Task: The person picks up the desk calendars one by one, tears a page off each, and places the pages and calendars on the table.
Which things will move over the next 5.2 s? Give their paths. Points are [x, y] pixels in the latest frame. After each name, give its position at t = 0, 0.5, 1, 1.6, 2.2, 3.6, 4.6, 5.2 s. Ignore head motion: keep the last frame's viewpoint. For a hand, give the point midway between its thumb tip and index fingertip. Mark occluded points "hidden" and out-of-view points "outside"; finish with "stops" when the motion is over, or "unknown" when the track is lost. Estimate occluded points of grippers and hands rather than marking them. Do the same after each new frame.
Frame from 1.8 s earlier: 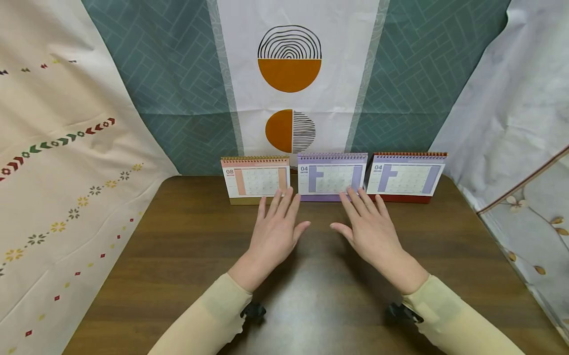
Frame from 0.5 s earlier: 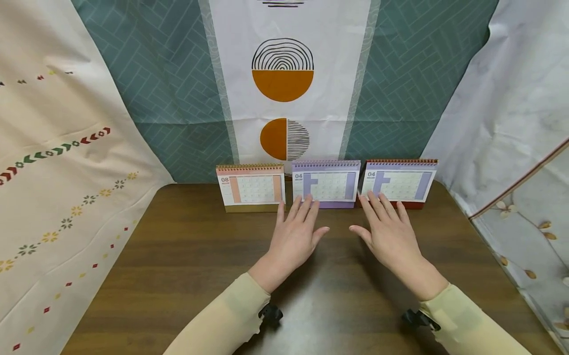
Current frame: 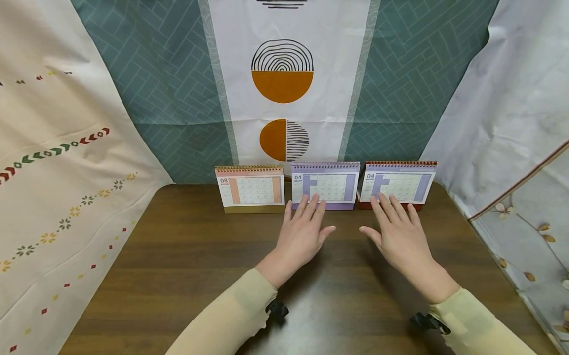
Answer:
desk calendar with red base: [397, 185] [397, 185] [397, 185] [397, 185] [397, 185] [397, 185] [403, 192] [409, 200]
purple and white April calendar page: [397, 183] [397, 183] [397, 183] [397, 183] [397, 183] [397, 183] [403, 191] [409, 198]
left hand: [328, 214] [337, 213] [348, 214] [363, 213] [370, 210] [370, 197] [367, 201] [370, 206]
right hand: [365, 214] [378, 213] [392, 212] [409, 208] [419, 203] [426, 192] [424, 202] [434, 209]

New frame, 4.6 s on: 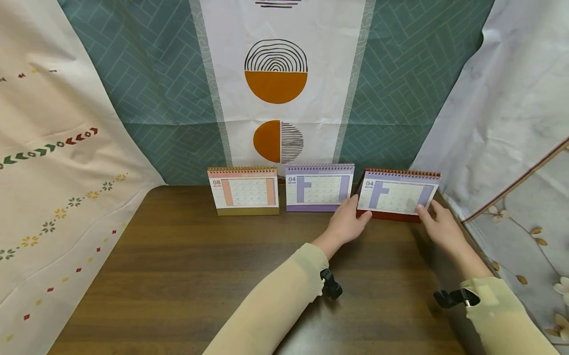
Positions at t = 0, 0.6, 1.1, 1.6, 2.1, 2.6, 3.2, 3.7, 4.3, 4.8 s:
desk calendar with red base: [397, 195] [403, 202] [402, 208] [399, 216] [381, 216] [353, 214] [327, 211] [307, 203] [300, 197] [299, 195]
purple and white April calendar page: [397, 193] [403, 200] [402, 205] [400, 213] [382, 212] [353, 210] [327, 206] [306, 198] [300, 192] [299, 189]
left hand: [362, 204] [364, 208] [366, 212] [363, 218] [345, 219] [317, 220] [292, 221] [273, 216] [269, 212] [268, 211]
right hand: [418, 205] [428, 212] [430, 218] [425, 228] [404, 227] [380, 225] [356, 218] [339, 210] [333, 203] [332, 202]

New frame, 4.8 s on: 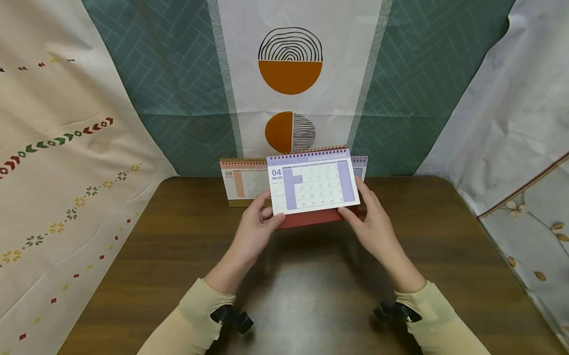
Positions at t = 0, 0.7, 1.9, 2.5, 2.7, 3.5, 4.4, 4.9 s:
left hand: [281, 203] [282, 203] [285, 205] [286, 207] [286, 207] [289, 209] stops

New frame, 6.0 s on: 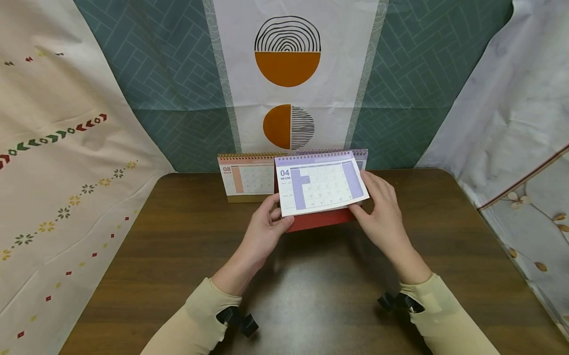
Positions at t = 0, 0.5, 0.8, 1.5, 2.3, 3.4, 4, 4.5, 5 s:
desk calendar with red base: [320, 190] [319, 194] [319, 194] [317, 193] [317, 194] [325, 202] [325, 201] [324, 201] [330, 203]
purple and white April calendar page: [321, 183] [320, 186] [320, 183] [321, 180] [323, 179] [345, 172] [365, 162] [383, 155] [418, 151]
right hand: [353, 189] [334, 200] [324, 203] [304, 199] [310, 194] [348, 147] [377, 127] [400, 120] [451, 115]

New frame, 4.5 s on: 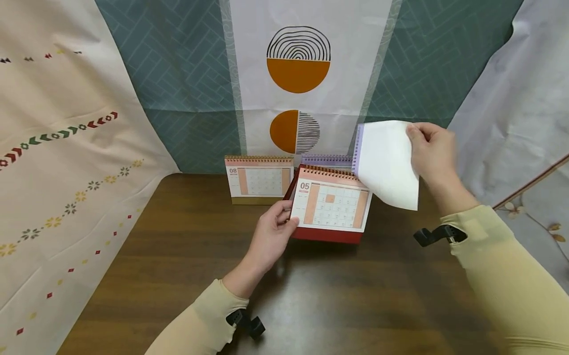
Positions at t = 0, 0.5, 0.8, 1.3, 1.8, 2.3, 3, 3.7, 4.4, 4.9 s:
desk calendar with red base: [331, 204] [337, 206] [341, 208] [345, 210] [334, 208] [335, 209] [332, 207] [332, 206] [337, 204] [348, 206]
purple and white April calendar page: [388, 162] [421, 158] [427, 162] [428, 162] [460, 176] [469, 194] [463, 217] [425, 232] [455, 252] [460, 255]
left hand: [297, 213] [299, 214] [302, 216] [309, 220] [298, 217] [298, 217] [296, 215] [296, 213] [301, 212] [311, 214]
right hand: [405, 129] [454, 126] [460, 131] [456, 135] [502, 152] [511, 164] [469, 182] [428, 236] [428, 267] [425, 264]

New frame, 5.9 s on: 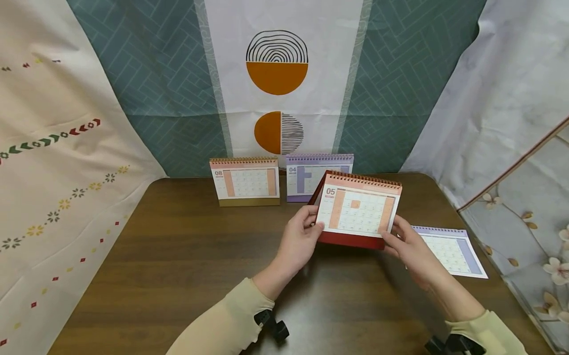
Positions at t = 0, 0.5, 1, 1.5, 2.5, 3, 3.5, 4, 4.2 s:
desk calendar with red base: [357, 210] [373, 205] [392, 202] [403, 200] [400, 187] [399, 188] [400, 192] [400, 190] [398, 187]
left hand: [322, 218] [336, 213] [352, 207] [361, 206] [363, 200] [364, 199] [361, 203] stops
right hand: [380, 221] [394, 216] [411, 214] [426, 209] [419, 191] [418, 194] [420, 202] [421, 199] [417, 197]

